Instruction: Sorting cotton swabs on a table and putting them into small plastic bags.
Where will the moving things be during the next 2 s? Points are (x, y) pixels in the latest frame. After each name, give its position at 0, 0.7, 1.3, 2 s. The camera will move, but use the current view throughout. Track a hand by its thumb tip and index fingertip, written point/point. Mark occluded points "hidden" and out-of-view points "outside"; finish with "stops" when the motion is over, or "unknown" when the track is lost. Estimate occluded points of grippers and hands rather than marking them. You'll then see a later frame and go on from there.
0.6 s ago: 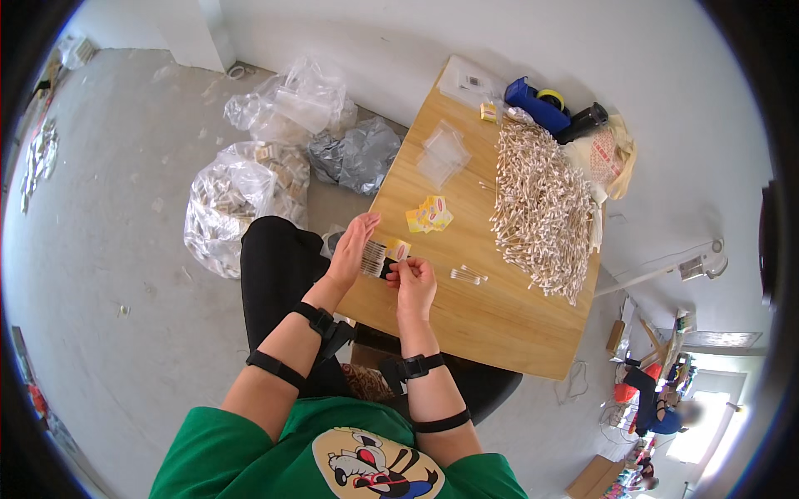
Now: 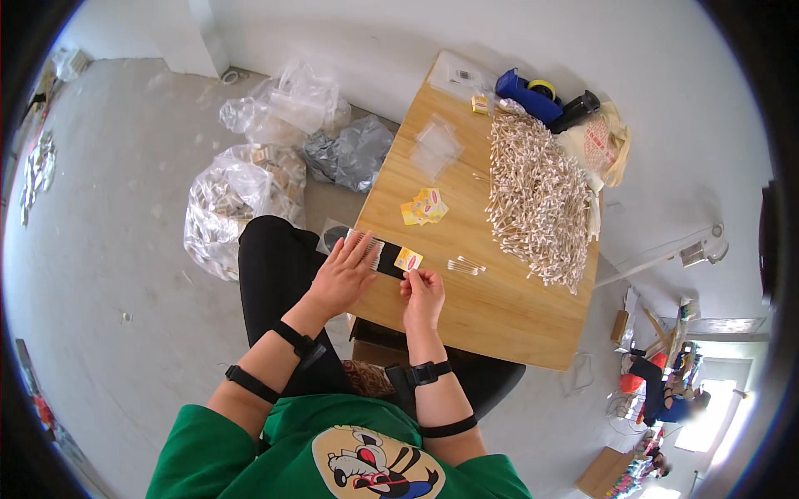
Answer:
yellow and white label card: (408, 259) (387, 251) (379, 258) (373, 258)
left hand: (374, 274)/(375, 244) (347, 232)/(348, 208) (341, 229)/(351, 210) (339, 229)/(352, 211)
right hand: (413, 268)/(415, 272) (390, 259)/(398, 256) (383, 262)/(393, 262) (377, 260)/(392, 259)

